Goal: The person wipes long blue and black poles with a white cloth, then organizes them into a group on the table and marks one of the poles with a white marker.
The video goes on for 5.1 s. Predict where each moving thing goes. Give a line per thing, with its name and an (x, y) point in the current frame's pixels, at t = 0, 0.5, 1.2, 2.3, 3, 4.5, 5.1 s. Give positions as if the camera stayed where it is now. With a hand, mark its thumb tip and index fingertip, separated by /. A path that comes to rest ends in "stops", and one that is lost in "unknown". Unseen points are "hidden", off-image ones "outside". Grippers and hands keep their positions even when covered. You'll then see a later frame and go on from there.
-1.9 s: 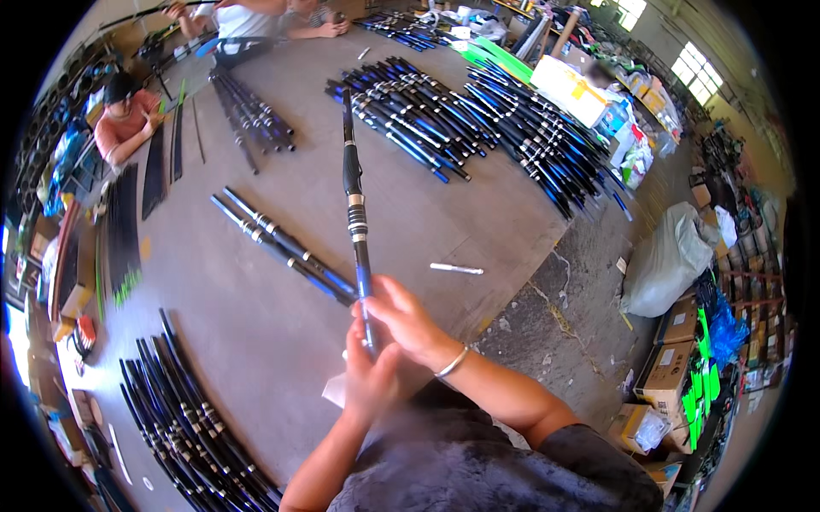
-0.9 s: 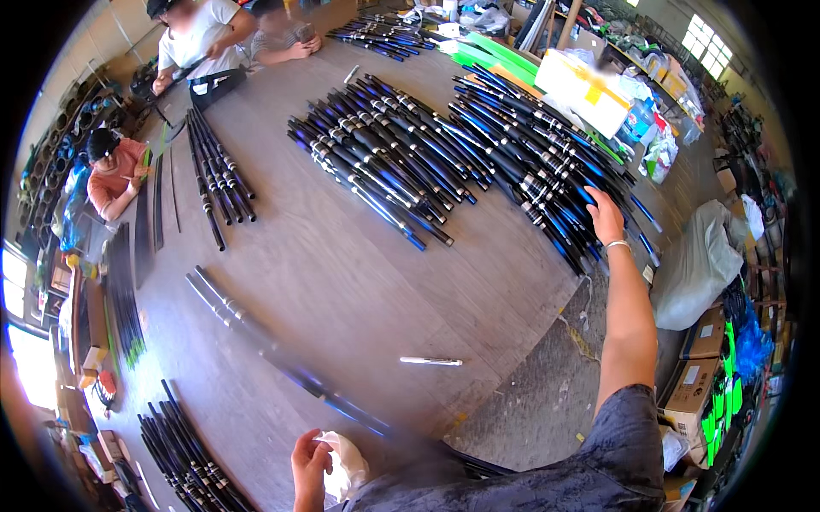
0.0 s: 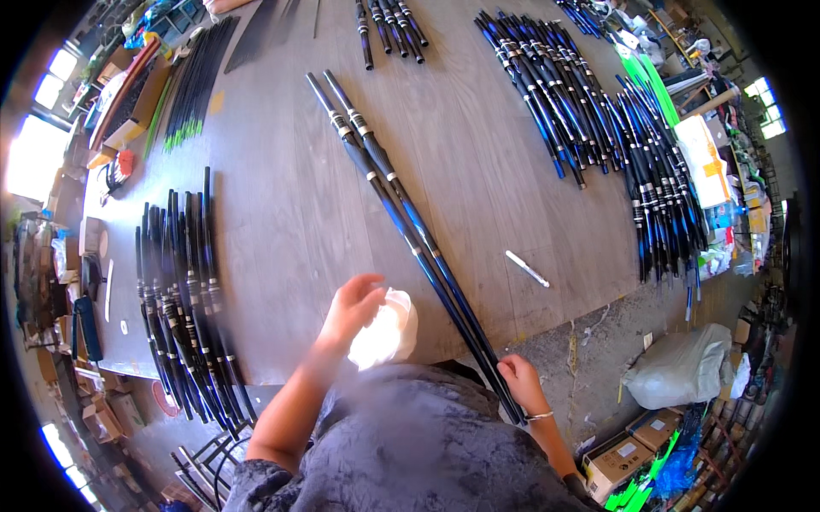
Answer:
blue and black pole: (407, 207) (400, 207) (338, 241) (358, 234) (552, 183) (414, 123) (333, 141)
left hand: (382, 291)/(383, 281) (378, 202)/(386, 206) (289, 190)/(312, 199) (414, 297)/(449, 300) (325, 280)/(342, 274) (300, 353)/(339, 296) (280, 339)/(299, 289)
right hand: (499, 366)/(502, 367) (515, 370)/(523, 372) (516, 429)/(532, 430) (454, 349)/(475, 344) unknown

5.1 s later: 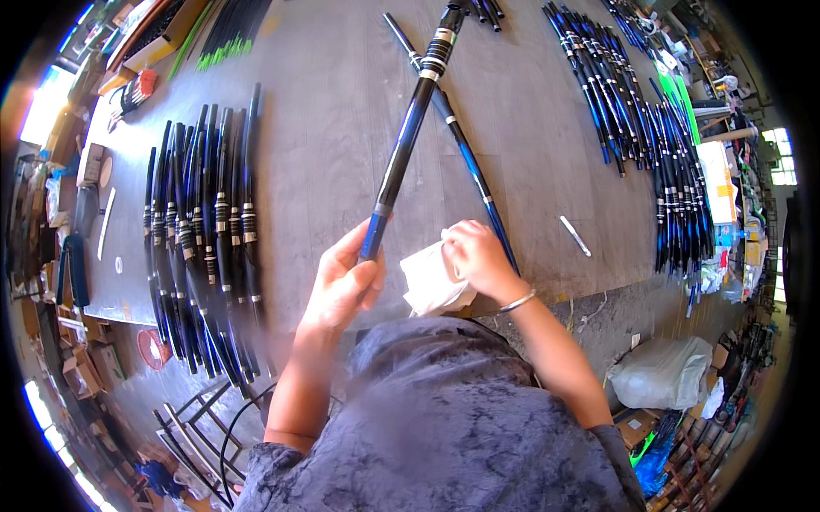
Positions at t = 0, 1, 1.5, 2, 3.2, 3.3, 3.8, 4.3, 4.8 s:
blue and black pole: (428, 77) (453, 74) (464, 79) (468, 76) (439, 82) (444, 81) (444, 82) (497, 89) (509, 89)
white cloth: (433, 279) (446, 278) (434, 295) (455, 256) (481, 256) (486, 253) (488, 246) (510, 239) (467, 267)
left hand: (377, 265)/(384, 217) (406, 261)/(411, 219) (417, 266)/(426, 221) (416, 266)/(424, 221) (393, 266)/(402, 220) (393, 267)/(404, 222) (394, 269)/(405, 221) (425, 276)/(437, 228) (437, 279)/(448, 229)
right hand: (445, 247)/(451, 246) (469, 232)/(468, 227) (442, 260)/(412, 239) (514, 199)/(503, 180) (529, 199)/(520, 196) (540, 194)/(527, 191) (517, 237)/(507, 220) (549, 244)/(562, 231) (468, 262)/(452, 243)

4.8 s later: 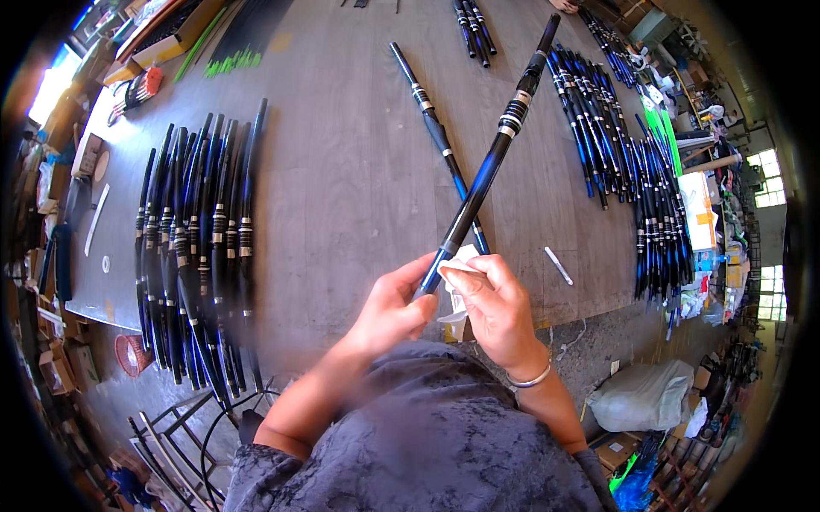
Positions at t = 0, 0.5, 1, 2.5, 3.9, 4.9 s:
blue and black pole: (507, 129) (510, 132) (501, 115) (667, 221) (669, 196) (673, 204)
left hand: (433, 302)/(443, 256) (438, 298)/(446, 255) (420, 290)/(431, 244) (449, 246)/(447, 246) (417, 245)/(411, 241) (436, 242)/(428, 238)
right hand: (463, 286)/(451, 268) (466, 285)/(453, 262) (460, 305)/(465, 270) (666, 272)/(665, 276) (677, 246)/(682, 243) (680, 254)/(679, 258)

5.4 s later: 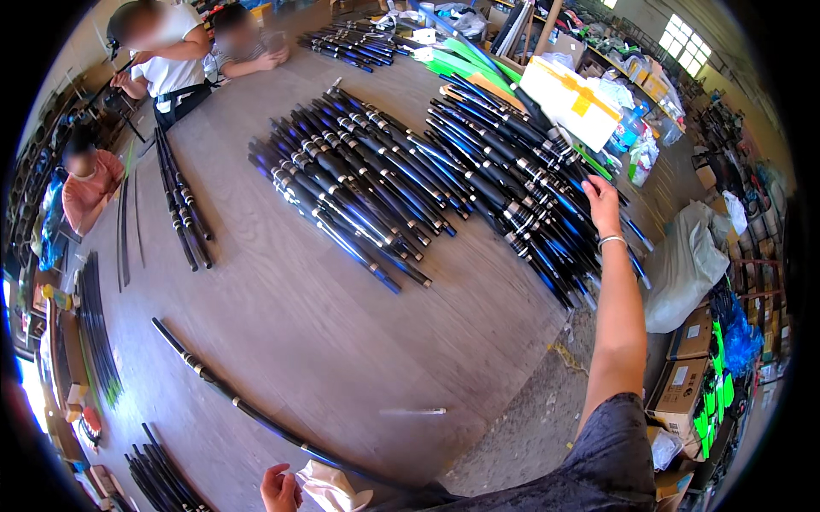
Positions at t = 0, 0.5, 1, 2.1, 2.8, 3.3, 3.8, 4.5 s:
blue and black pole: (541, 120) (550, 147) hidden hidden hidden hidden hidden hidden
blue and black pole: (266, 425) (266, 425) (266, 425) (272, 407) (265, 458) (273, 463) (263, 448) (404, 368)
left hand: (288, 473)/(288, 464) (283, 476)/(285, 468) (296, 483)/(296, 475) (258, 402)/(272, 400) (213, 437)/(235, 445) (208, 444)/(231, 456) outside/(337, 474) (251, 498)/(269, 491)
right hand: (585, 183)/(590, 178) (594, 200)/(598, 195) (585, 198)/(592, 185) (458, 485)/(470, 483) outside outside outside/(393, 503) unknown

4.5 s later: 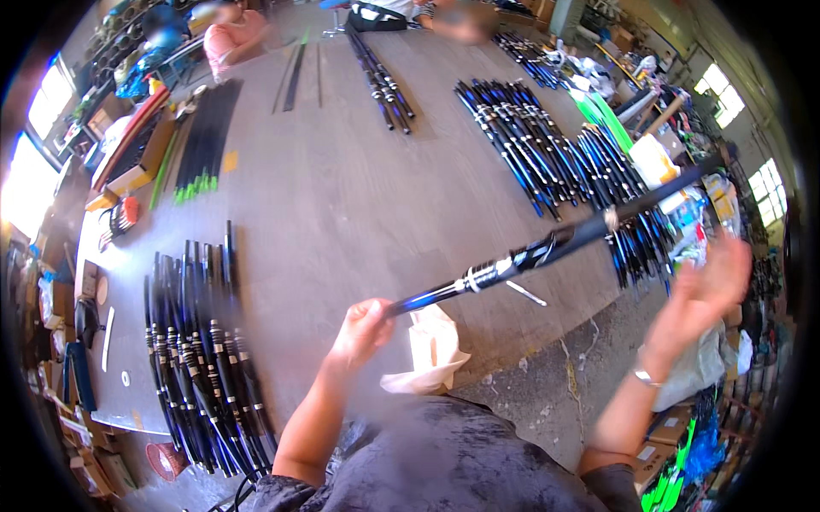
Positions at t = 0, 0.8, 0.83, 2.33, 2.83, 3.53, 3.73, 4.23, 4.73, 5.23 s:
blue and black pole: (557, 244) (551, 198) (549, 198) (430, 196) (438, 195) (441, 196) (443, 197) (441, 199) (439, 201) (450, 197)
white cloth: (432, 352) (432, 352) (432, 352) (444, 333) (466, 335) (460, 321) (477, 329) (484, 331) (476, 320) (479, 324)
left hand: (377, 306)/(393, 310) (445, 352)/(464, 343) (446, 353)/(464, 343) (388, 348)/(391, 311) (391, 351)/(395, 312) (393, 350)/(395, 313) (394, 349)/(398, 312) (393, 348)/(397, 313) (391, 351)/(395, 315) (396, 355)/(402, 316)
right hand: (690, 256)/(739, 242) (570, 174)/(554, 161) (567, 175)/(551, 162) (472, 320)/(461, 314) (504, 305)/(494, 301) (504, 334)/(506, 329) (510, 317)/(507, 325) (519, 311)/(518, 314) (513, 332)/(500, 311) (506, 326)/(496, 327)

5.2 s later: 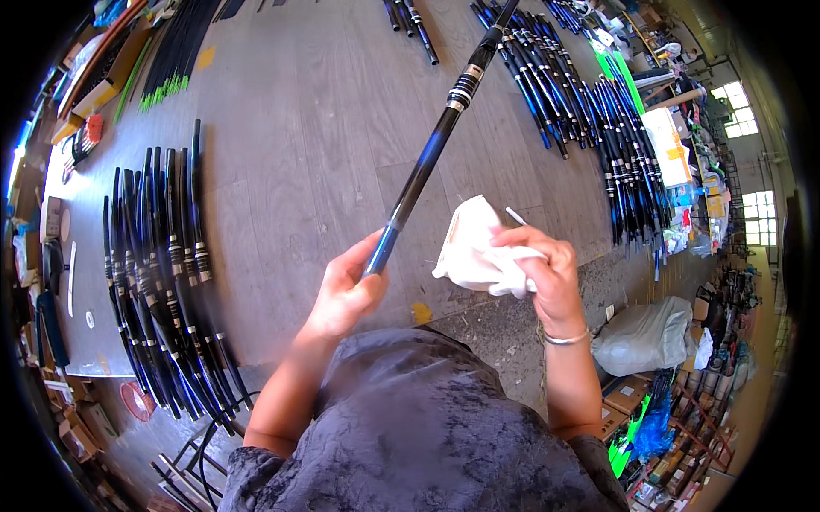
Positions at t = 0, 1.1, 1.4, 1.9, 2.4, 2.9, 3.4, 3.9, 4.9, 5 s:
blue and black pole: (457, 102) (487, 97) (556, 103) (629, 130) (644, 143) (636, 153) (660, 158) (674, 168) (694, 182) (696, 186)
white cloth: (482, 251) (627, 338) (674, 324) (689, 320) (680, 257) (685, 209) (682, 205) (678, 205) (711, 276) (704, 288)
left hand: (381, 280)/(389, 231) (404, 266)/(400, 218) (518, 252)/(492, 212) (605, 248)/(577, 212) (640, 255)/(611, 222) (639, 260)/(630, 244) (675, 256)/(648, 235) (681, 262)/(658, 239) (670, 264)/(661, 238) (667, 270)/(661, 242)
right hand: (514, 258)/(503, 257) (712, 337)/(701, 341) (729, 330)/(721, 326) (720, 325)/(722, 324) (705, 253)/(708, 247) (702, 202)/(704, 199) (701, 194)/(702, 188) (696, 192)/(698, 189) (729, 261)/(729, 260) (713, 267)/(714, 266)

